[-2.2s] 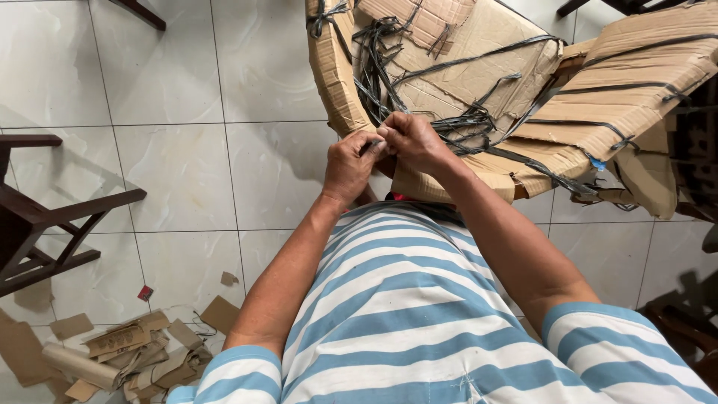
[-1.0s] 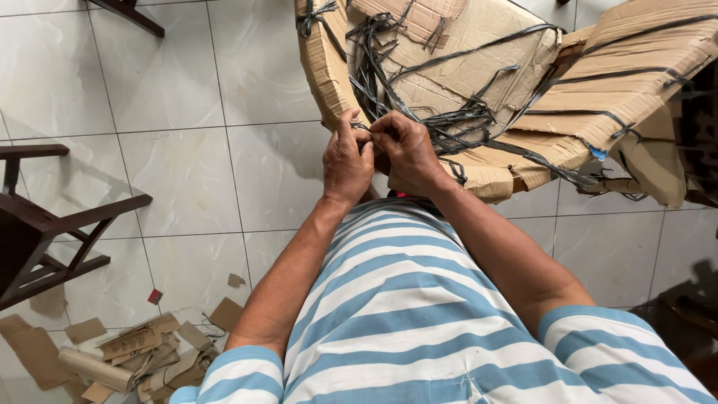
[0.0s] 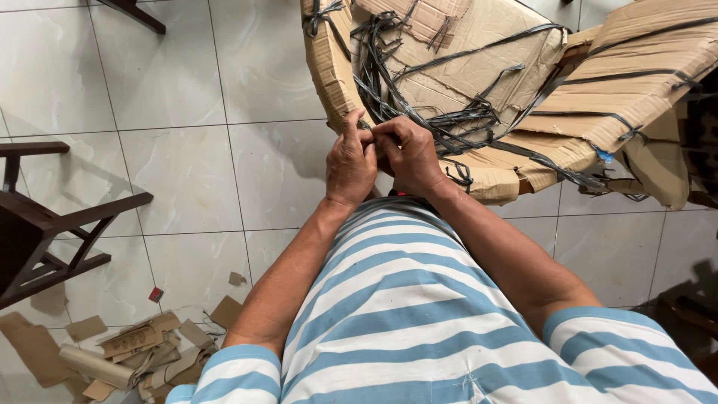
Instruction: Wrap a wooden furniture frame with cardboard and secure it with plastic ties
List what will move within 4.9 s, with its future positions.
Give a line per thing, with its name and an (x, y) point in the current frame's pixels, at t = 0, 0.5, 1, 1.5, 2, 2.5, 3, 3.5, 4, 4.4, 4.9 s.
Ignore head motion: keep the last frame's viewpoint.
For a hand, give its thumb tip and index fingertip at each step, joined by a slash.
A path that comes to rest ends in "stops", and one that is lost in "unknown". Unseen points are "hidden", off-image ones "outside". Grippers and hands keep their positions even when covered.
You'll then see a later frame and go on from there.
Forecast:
black plastic tie: (366, 127) (369, 128) (372, 136) (374, 136) (375, 135) (374, 141) stops
black plastic tie: hidden hidden hidden hidden hidden hidden hidden hidden hidden (424, 95) (412, 122)
left hand: (370, 149)/(363, 111) (367, 146)/(363, 114) (367, 144)/(368, 117) (380, 147)/(372, 138) (377, 143)/(371, 145) (369, 148)/(368, 147) (362, 153)/(362, 155) (339, 126)/(312, 106) (341, 94)/(313, 79) (343, 90)/(317, 80) (338, 86)/(308, 75)
right hand: (382, 136)/(375, 130) (379, 141)/(374, 138) (379, 138)/(381, 146) (378, 136)/(380, 143) (378, 136)/(380, 141) (377, 133)/(379, 137) (380, 126)/(383, 131) (391, 145)/(396, 112) (406, 163)/(394, 143) (428, 112)/(421, 107) (416, 135)/(412, 134)

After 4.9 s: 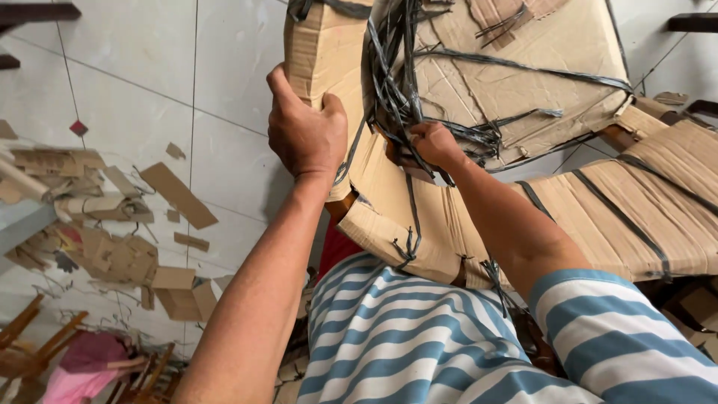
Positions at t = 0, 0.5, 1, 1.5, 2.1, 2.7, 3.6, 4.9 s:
black plastic tie: (415, 118) (454, 96) (496, 124) (465, 212) (404, 244) (416, 242) (467, 232) (417, 182)
left hand: (326, 102)/(289, 71) (326, 108)/(296, 80) (331, 109)/(299, 78) (442, 200)/(450, 194) (390, 178)/(403, 195) (388, 172)/(401, 191) (389, 175)/(403, 194) (210, 220)/(217, 205)
right hand: (411, 135)/(409, 129) (472, 113)/(478, 101) (513, 150)/(497, 146) (480, 251)/(464, 228) (467, 257)/(455, 250) (478, 249)/(472, 248) (593, 216)/(584, 228) (414, 151)/(421, 133)

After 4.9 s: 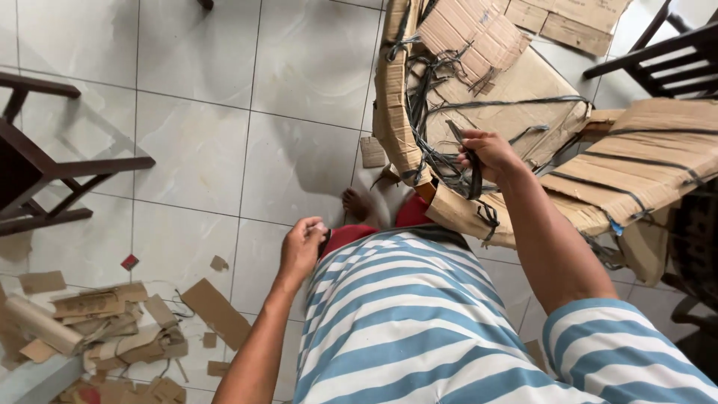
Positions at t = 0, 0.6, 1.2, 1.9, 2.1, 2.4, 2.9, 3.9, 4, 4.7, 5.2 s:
black plastic tie: (472, 168) (421, 156) (380, 147) (389, 134) (380, 134) (374, 135) (369, 138) (350, 124) (345, 122) (353, 105) (393, 78)
left hand: (320, 227)/(320, 220) (313, 299)/(317, 299) (366, 162)/(368, 165) (364, 123)/(373, 122) (348, 126)/(359, 125) (345, 129)/(356, 131) (338, 136)/(351, 137) (285, 108)/(298, 108) (272, 94)/(287, 94) (290, 78)/(305, 89) (405, 81)/(407, 91)
right hand: (465, 141)/(463, 132) (410, 129)/(406, 122) (423, 139)/(421, 137) (422, 135)/(421, 136) (419, 127)/(417, 128) (432, 124)/(430, 120) (482, 117)/(476, 116) (464, 120)/(462, 112) (456, 116)/(455, 108) (457, 112)/(462, 97) (421, 140)/(423, 140)

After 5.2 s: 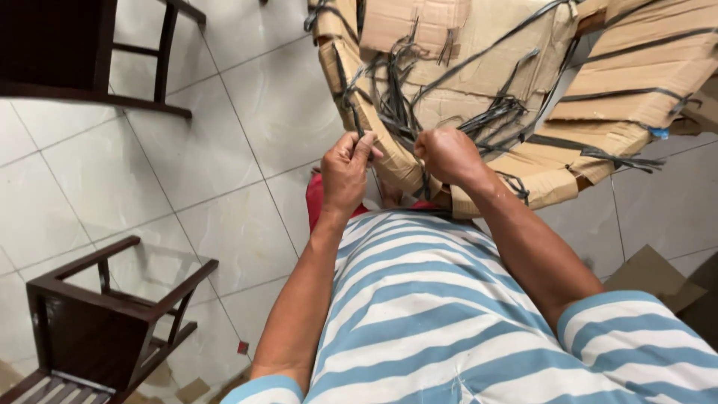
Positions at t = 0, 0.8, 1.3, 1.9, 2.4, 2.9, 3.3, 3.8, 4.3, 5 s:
black plastic tie: (361, 126) (378, 144) (377, 135) (367, 139) (366, 141) (361, 150) (365, 159) (369, 150) (379, 143) (373, 134)
left hand: (371, 134)/(378, 139) (388, 148)/(396, 135) (375, 130)/(381, 150) (362, 125)/(370, 147) (356, 126)/(359, 146) (356, 131)/(350, 121) (357, 128)/(351, 131) (372, 152)/(374, 160) (357, 150)/(356, 168) (379, 145)/(381, 139)
right hand: (416, 155)/(419, 152) (384, 143)/(378, 133) (391, 132)/(384, 126) (378, 146)/(366, 120) (371, 144)/(374, 140) (366, 151)/(369, 150) (378, 148)/(377, 149) (375, 144)/(374, 142) (407, 131)/(412, 135) (373, 140)/(377, 138)

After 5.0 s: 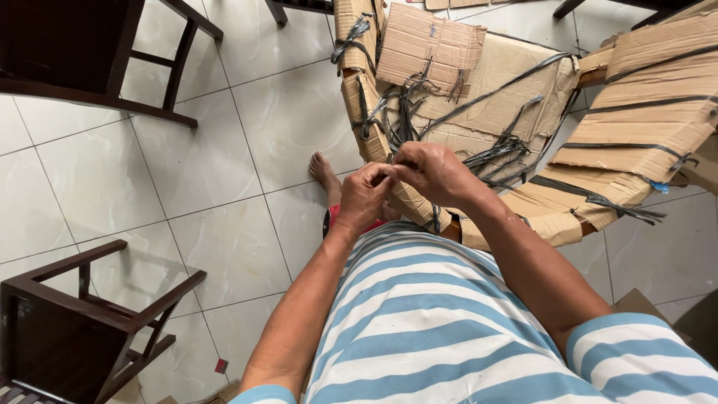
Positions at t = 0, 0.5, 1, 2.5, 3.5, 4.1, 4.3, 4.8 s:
left hand: (396, 177)/(397, 171) (395, 173)/(395, 172) (384, 162)/(386, 166) (382, 178)/(363, 152) (381, 179)/(381, 174) (385, 179)/(381, 181) (383, 186)/(379, 189) (342, 224)/(339, 225)
right hand: (393, 173)/(396, 171) (390, 163)/(385, 162) (396, 172)/(393, 167) (391, 166)/(387, 160) (393, 173)/(392, 176) (391, 169)/(394, 167) (400, 160)/(403, 161) (438, 154)/(435, 158)

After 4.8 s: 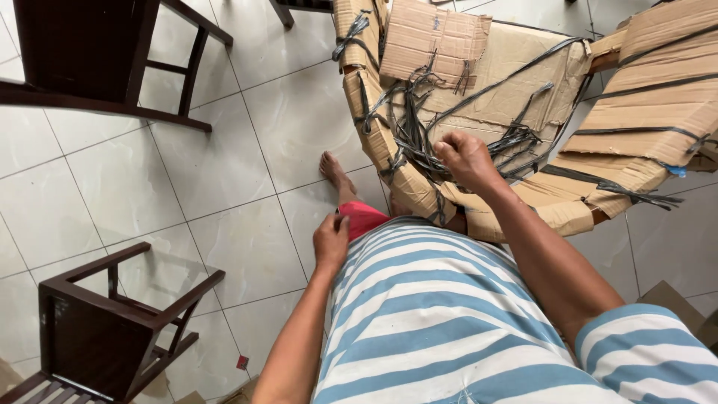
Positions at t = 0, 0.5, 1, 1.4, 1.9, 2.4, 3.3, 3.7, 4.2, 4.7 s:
left hand: (348, 219)/(346, 220) (333, 277)/(332, 273) (338, 234)/(335, 232) (342, 270)/(344, 270) (309, 306)/(312, 310) (406, 176)/(369, 180) (402, 171)/(370, 170) (415, 179)/(387, 187) stops
right hand: (439, 146)/(437, 150) (432, 202)/(433, 186) (453, 271)/(446, 262) (474, 317)/(463, 301) (474, 327)/(480, 307) (520, 301)/(522, 288) (642, 225)/(623, 239) (576, 79)/(568, 79) (536, 87)/(528, 76) (530, 101)/(514, 93)

